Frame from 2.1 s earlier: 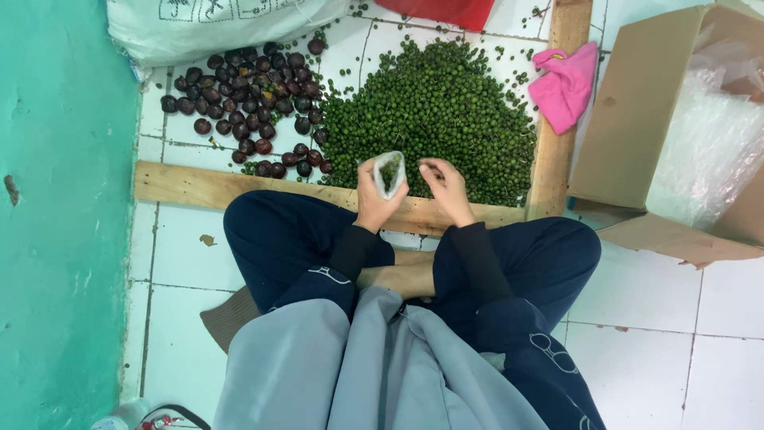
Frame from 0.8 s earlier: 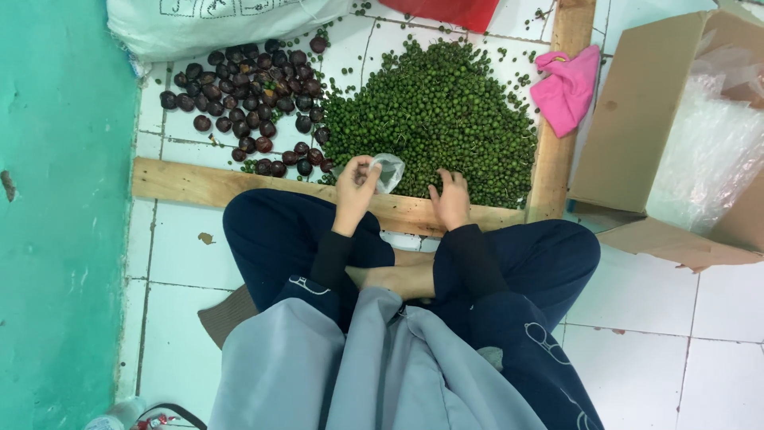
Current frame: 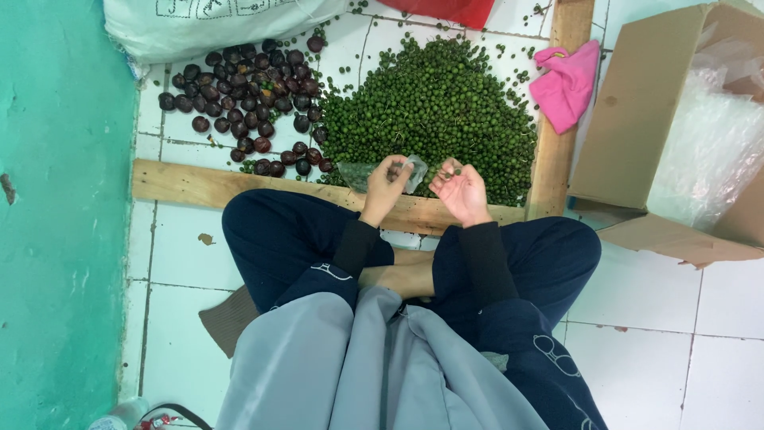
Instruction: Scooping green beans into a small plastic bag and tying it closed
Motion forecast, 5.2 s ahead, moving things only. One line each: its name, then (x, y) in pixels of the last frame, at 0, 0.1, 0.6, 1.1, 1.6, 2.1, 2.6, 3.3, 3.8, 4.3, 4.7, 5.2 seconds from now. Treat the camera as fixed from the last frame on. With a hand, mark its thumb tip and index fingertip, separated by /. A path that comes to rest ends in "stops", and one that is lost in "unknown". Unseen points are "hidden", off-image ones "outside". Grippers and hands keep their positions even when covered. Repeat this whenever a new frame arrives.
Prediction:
small clear plastic bag: (384, 176) (383, 175) (362, 166) (352, 168) (383, 168) (404, 170) (404, 171) (363, 171) (384, 170) (400, 173) stops
handful of green beans: hidden hidden hidden hidden hidden (457, 170) (430, 164) hidden hidden hidden hidden hidden
handful of green beans: hidden hidden hidden hidden hidden hidden hidden hidden (456, 177) (443, 168) (422, 170) hidden
left hand: (409, 165)/(407, 163) (405, 164)/(404, 161) (346, 154)/(349, 151) (336, 156)/(343, 155) (369, 156)/(371, 153) (412, 164)/(411, 161) (410, 164)/(410, 162) (345, 161)/(347, 157) (368, 162)/(370, 163) (398, 166)/(398, 167) (401, 167)/(401, 167) (393, 165)/(396, 164)
right hand: (458, 171)/(453, 171) (444, 169)/(442, 168) (431, 166)/(433, 155) (432, 187)/(437, 178) (435, 182)/(439, 174) (461, 162)/(462, 156) (443, 162)/(435, 155) (434, 180)/(444, 167) (445, 173)/(451, 167) (446, 179)/(451, 149) (430, 179)/(418, 158) (407, 175)/(406, 171)

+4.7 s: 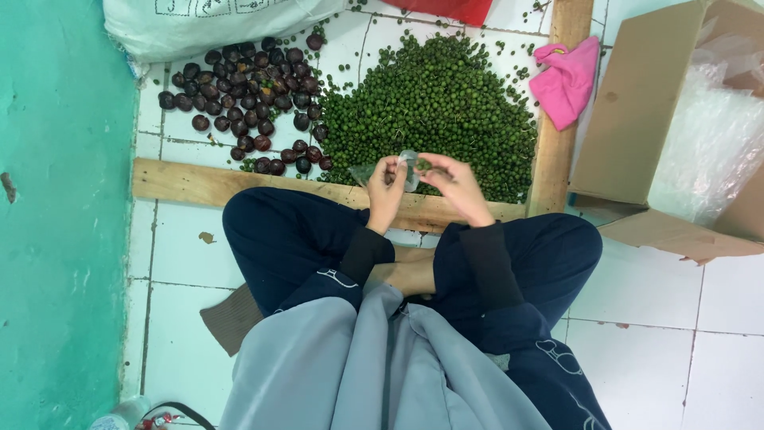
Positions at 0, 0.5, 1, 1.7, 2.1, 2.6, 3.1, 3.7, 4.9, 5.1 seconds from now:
small clear plastic bag: (399, 171) (396, 169) (400, 164) (366, 156) (399, 161) (419, 145) (404, 169) (419, 151) (418, 168) (406, 173)
left hand: (401, 164)/(402, 164) (394, 162)/(397, 160) (379, 149)/(384, 149) (347, 145)/(353, 145) (379, 157)/(383, 154) (403, 189)/(390, 154) (418, 209)/(414, 178) (406, 189)/(403, 167) (402, 173)/(409, 169) (418, 198)/(404, 165)
right hand: (431, 175)/(418, 155) (408, 172)/(406, 167) (418, 158)/(409, 152) (431, 181)/(446, 160) (374, 181)/(393, 130) (442, 129)/(424, 118) (396, 163)/(392, 132) (441, 137)/(418, 158) (437, 153)/(430, 144) (423, 155)/(412, 154)

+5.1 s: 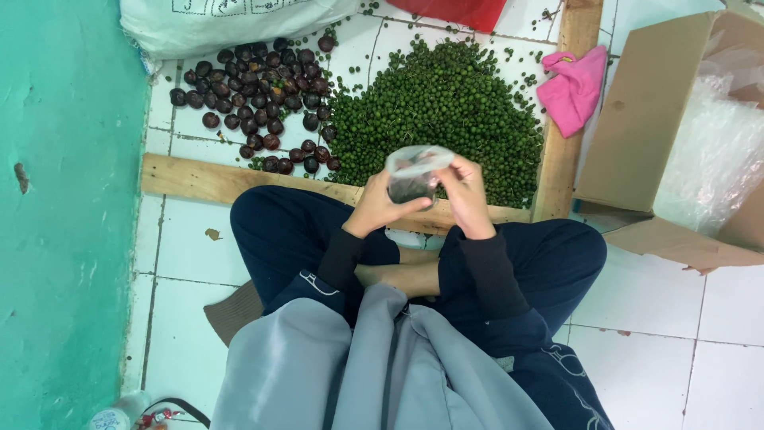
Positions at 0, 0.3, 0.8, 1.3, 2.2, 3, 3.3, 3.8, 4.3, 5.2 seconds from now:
small clear plastic bag: (415, 176) (410, 173) (411, 176) (394, 197) (387, 194) (386, 190) (393, 187) (394, 188) (402, 185) (401, 185)
left hand: (428, 200)/(414, 167) (426, 181)/(420, 172) (413, 177)/(396, 188) (394, 184)/(393, 174) (384, 192)/(388, 184) (374, 187)/(382, 182) (375, 193)/(381, 182) (378, 193)/(381, 182) (385, 190)/(385, 186) (389, 193)/(385, 184)
right hand: (434, 158)/(422, 157) (428, 164)/(421, 165) (429, 184)/(432, 174) (407, 210)/(412, 205) (391, 195)/(387, 194) (401, 188)/(395, 186) (401, 186)/(408, 153) (433, 170)/(431, 157) (428, 177)/(427, 170) (416, 177)/(416, 155)

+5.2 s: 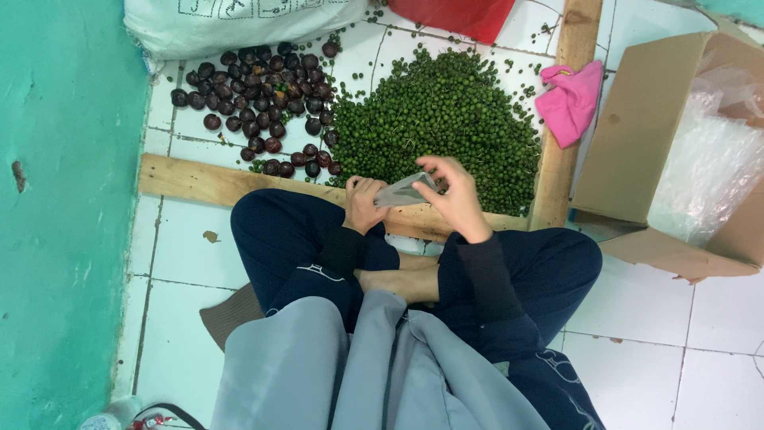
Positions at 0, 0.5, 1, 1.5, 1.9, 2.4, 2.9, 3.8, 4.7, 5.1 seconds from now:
small clear plastic bag: (402, 191) (402, 192) (403, 187) (436, 175) (411, 185) (384, 178) (389, 202) (412, 219) (427, 194) (426, 208)
left hand: (389, 198)/(385, 189) (387, 199)/(385, 187) (390, 196)/(381, 196) (434, 192)/(426, 202) (409, 188)/(402, 209) (383, 204)/(373, 210) (404, 206)/(394, 227) (420, 214)/(423, 229) (434, 208)/(431, 189) (418, 201)/(419, 212)
right hand: (419, 184)/(419, 162) (421, 185)/(434, 158) (412, 209)/(435, 152) (473, 137)/(464, 143) (431, 195)/(422, 154) (473, 183)/(478, 206) (402, 197)/(378, 169) (450, 164)/(455, 154) (418, 207)/(421, 204) (437, 207)/(425, 191)

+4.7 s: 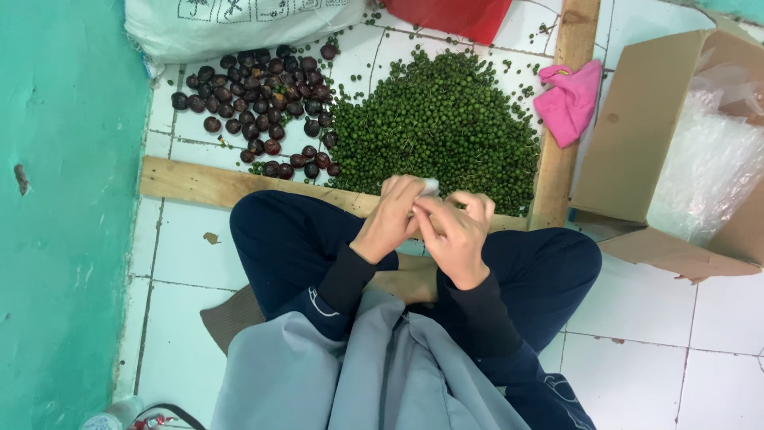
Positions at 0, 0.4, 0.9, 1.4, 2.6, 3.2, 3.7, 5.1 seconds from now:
small clear plastic bag: (425, 193) (424, 208) (431, 203) (413, 191) (425, 194) (420, 195) (407, 202) (439, 214)
left hand: (432, 208)/(429, 189) (416, 201)/(418, 212) (413, 201)/(425, 197) (420, 184)/(408, 193) (426, 203)/(426, 195) (414, 201)/(398, 179) (404, 202)/(390, 192) (445, 202)/(435, 198)
right hand: (416, 206)/(419, 204) (435, 207)/(423, 190) (438, 201)/(439, 198) (438, 195)/(423, 197) (434, 203)/(422, 191) (432, 197)/(440, 192) (418, 204)/(421, 193) (464, 179)/(461, 174)

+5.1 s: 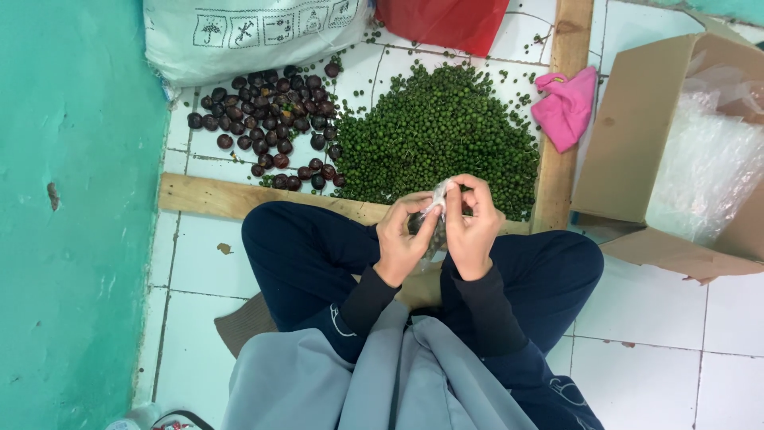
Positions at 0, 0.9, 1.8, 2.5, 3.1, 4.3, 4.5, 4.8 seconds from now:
small clear plastic bag: (434, 219) (429, 221) (437, 208) (418, 220) (431, 202) (425, 202) (424, 203) (429, 207)
left hand: (439, 207)/(430, 204) (427, 209)/(424, 195) (433, 211)/(410, 176) (417, 198)/(404, 169) (412, 194)/(395, 164) (406, 205)/(404, 213) (413, 211)/(407, 220) (418, 216)/(413, 215)
right hand: (456, 185)/(453, 180) (432, 198)/(432, 196) (418, 232)/(436, 190) (408, 235)/(421, 202) (425, 210)/(436, 190) (436, 202)/(427, 219) (436, 214)/(427, 197) (425, 218)/(425, 207)

